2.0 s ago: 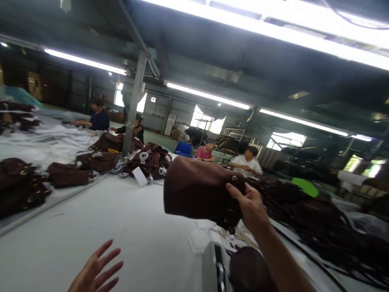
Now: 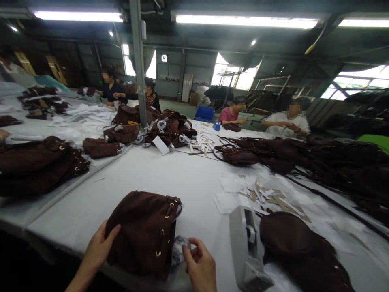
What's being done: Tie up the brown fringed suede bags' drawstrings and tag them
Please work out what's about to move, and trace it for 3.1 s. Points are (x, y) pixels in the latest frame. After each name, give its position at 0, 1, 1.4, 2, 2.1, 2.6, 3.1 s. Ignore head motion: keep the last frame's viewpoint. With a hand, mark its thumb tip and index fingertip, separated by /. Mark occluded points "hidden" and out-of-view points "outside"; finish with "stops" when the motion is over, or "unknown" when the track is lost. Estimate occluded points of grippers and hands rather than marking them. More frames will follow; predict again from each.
brown fringed suede drawstring bag: (143, 234) (141, 221) (157, 250) (175, 242) (176, 240) (172, 239) (174, 253)
left hand: (119, 222)/(116, 213) (134, 226)/(137, 219) (142, 201)/(153, 199) (169, 198)/(169, 200) (169, 198)/(169, 202) (172, 210)/(167, 212) (149, 208)/(150, 211)
right hand: (183, 246)/(185, 244) (187, 225)/(183, 196) (189, 238)/(191, 201) (202, 214)/(205, 210) (201, 216)/(203, 213) (185, 238)/(189, 220) (207, 239)/(208, 236)

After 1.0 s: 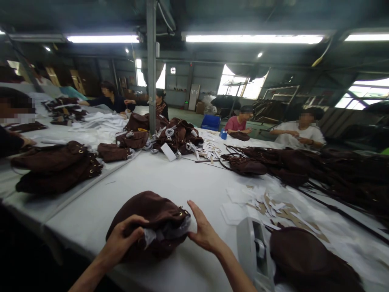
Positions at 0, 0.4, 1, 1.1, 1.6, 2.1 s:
brown fringed suede drawstring bag: (149, 225) (164, 254) (180, 250) (181, 247) (177, 246) (179, 261)
left hand: (143, 228)/(145, 222) (151, 204)/(161, 204) (176, 204)/(175, 206) (176, 204)/(175, 208) (178, 216)/(172, 218) (156, 213)/(157, 216)
right hand: (193, 233)/(189, 203) (195, 244)/(198, 207) (208, 222)/(211, 219) (207, 225)/(209, 222) (190, 246)/(194, 228) (212, 249)/(213, 246)

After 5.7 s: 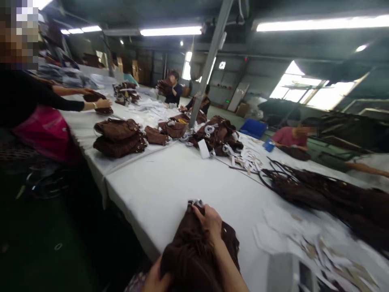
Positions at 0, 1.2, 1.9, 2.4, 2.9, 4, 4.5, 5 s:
brown fringed suede drawstring bag: (196, 253) (203, 261) (195, 260) (196, 262) (195, 264) (207, 257) (203, 246) (200, 244)
left hand: (176, 266)/(178, 259) (198, 241)/(206, 249) (191, 229)/(194, 230) (203, 226)/(203, 228) (199, 227)/(204, 227) (204, 243)/(209, 242) (198, 234)/(194, 226) (193, 219)/(183, 218)
right hand: (197, 206)/(202, 211) (236, 259)/(235, 250) (216, 242)/(211, 237) (224, 246)/(224, 233) (222, 250)/(219, 238) (244, 261)/(245, 249) (229, 252)/(226, 248) (229, 244)/(229, 256)

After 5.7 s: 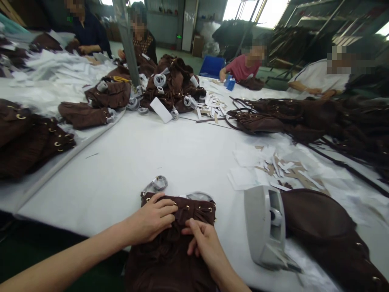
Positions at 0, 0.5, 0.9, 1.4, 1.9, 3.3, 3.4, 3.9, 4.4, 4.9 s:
brown fringed suede drawstring bag: (173, 245) (171, 261) (173, 260) (176, 254) (176, 262) (171, 272) (170, 273) (171, 264) (171, 260) (172, 251)
left hand: (171, 225)/(175, 223) (161, 246)/(156, 250) (197, 211)/(189, 212) (193, 204)/(187, 209) (188, 226)/(187, 215) (157, 290)/outside (150, 256)/(152, 258) (184, 238)/(180, 247) (175, 230)/(174, 240) (165, 225)/(168, 235)
right hand: (188, 217)/(182, 227) (174, 224)/(175, 240) (180, 231)/(185, 246) (190, 237)/(198, 256) (187, 239)/(184, 247) (179, 239)/(178, 247) (178, 242)/(178, 249) (179, 243)/(180, 250) (176, 247)/(179, 261) (179, 243)/(184, 248)

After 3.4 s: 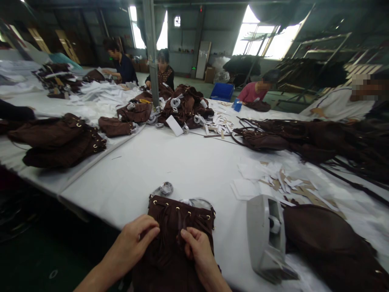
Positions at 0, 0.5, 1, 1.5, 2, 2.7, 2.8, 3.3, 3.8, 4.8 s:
brown fringed suede drawstring bag: (173, 250) (174, 247) (174, 246) (175, 236) (169, 228) (173, 224) (173, 221) (174, 218) (175, 215) (168, 214)
left hand: (159, 228)/(159, 234) (187, 227)/(182, 237) (179, 221)/(178, 231) (171, 213)/(173, 225) (159, 195)/(156, 196) (151, 215)/(160, 207) (149, 217)/(158, 211) (155, 215)/(155, 213) (152, 221)/(154, 218) (149, 216)/(154, 207)
right hand: (181, 228)/(181, 237) (182, 230)/(182, 240) (179, 233)/(180, 248) (182, 228)/(185, 236) (179, 217)/(174, 207) (169, 189)/(164, 193) (166, 202)/(161, 207) (154, 203)/(163, 213) (163, 198)/(173, 200) (173, 197)/(186, 204)

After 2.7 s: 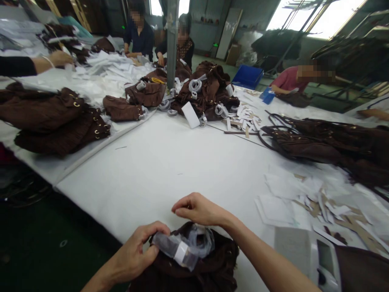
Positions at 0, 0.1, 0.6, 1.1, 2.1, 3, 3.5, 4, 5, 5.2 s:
brown fringed suede drawstring bag: (184, 268) (185, 266) (187, 261) (187, 253) (177, 248) (176, 261) (176, 249) (185, 257) (186, 291) outside
left hand: (155, 246)/(168, 236) (153, 250)/(165, 244) (160, 245)/(161, 242) (156, 249)/(158, 244) (153, 240)/(160, 230) (132, 259)/(144, 247) unknown
right hand: (181, 212)/(174, 214) (176, 230)/(169, 234) (160, 234)/(171, 246) (173, 226)/(186, 229) (186, 223)/(202, 234) (216, 253)/(206, 264) (214, 260)/outside (231, 261)/(225, 272) (243, 267)/(231, 252) (244, 265)/(231, 252)

